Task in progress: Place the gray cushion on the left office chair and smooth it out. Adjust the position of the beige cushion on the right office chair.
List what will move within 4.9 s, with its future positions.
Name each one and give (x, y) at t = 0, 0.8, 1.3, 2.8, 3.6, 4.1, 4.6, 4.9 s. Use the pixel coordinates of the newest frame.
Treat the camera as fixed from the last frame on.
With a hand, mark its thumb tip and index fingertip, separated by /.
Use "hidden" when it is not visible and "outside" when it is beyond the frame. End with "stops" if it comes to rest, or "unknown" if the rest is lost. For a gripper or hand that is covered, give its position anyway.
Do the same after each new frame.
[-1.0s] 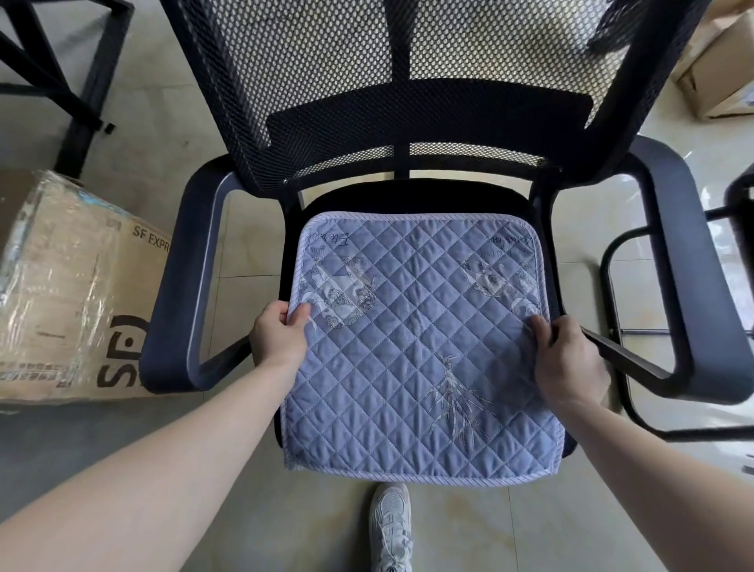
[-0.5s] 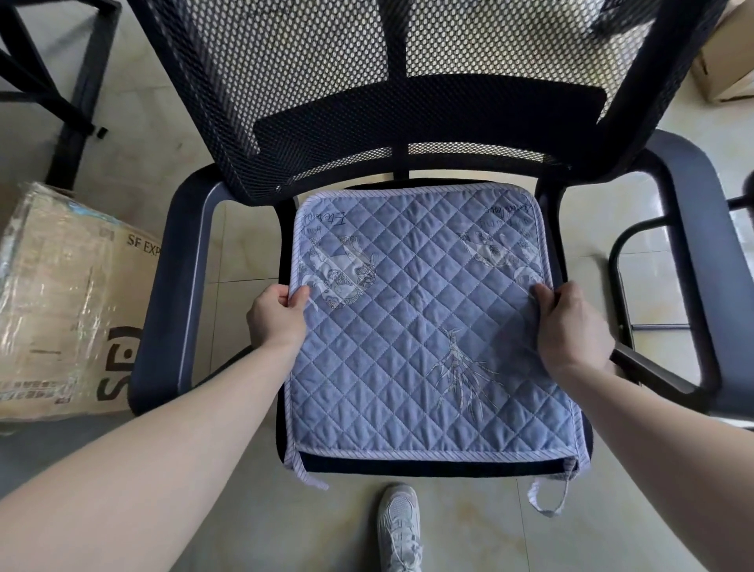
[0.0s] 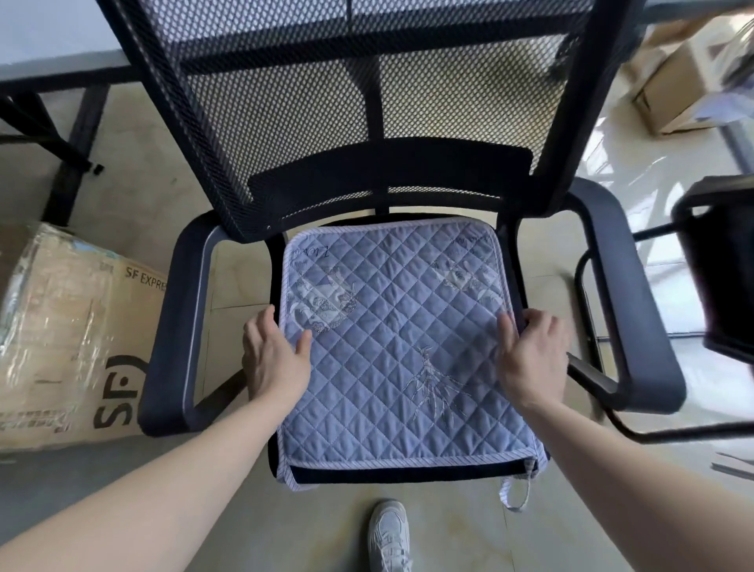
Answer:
blue-gray quilted seat cushion: (401, 342) (386, 324) stops
left hand: (305, 328)/(269, 308) outside/(660, 266) outside outside outside outside/(744, 328) outside outside
right hand: (503, 314)/(526, 321) outside unknown

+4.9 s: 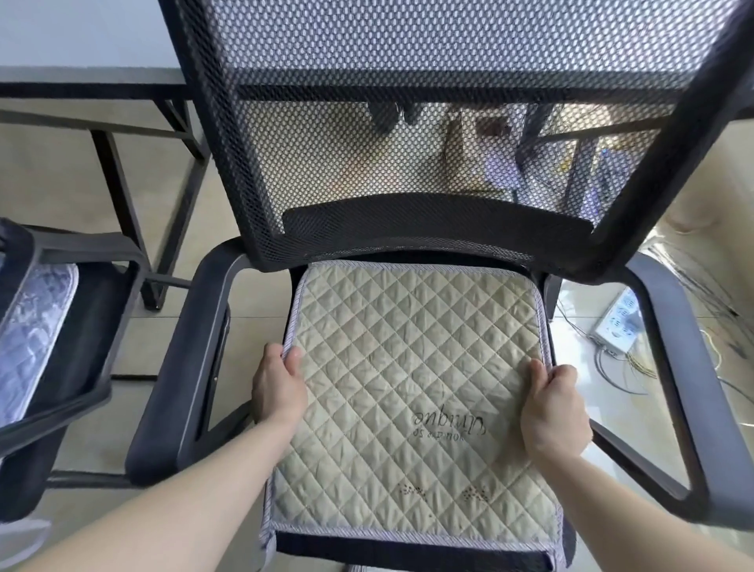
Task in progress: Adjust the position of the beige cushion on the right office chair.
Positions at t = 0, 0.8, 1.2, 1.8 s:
left hand: (289, 348)/(286, 362) (293, 347)/(283, 361) (295, 345)/(282, 362) (300, 351)/(279, 343)

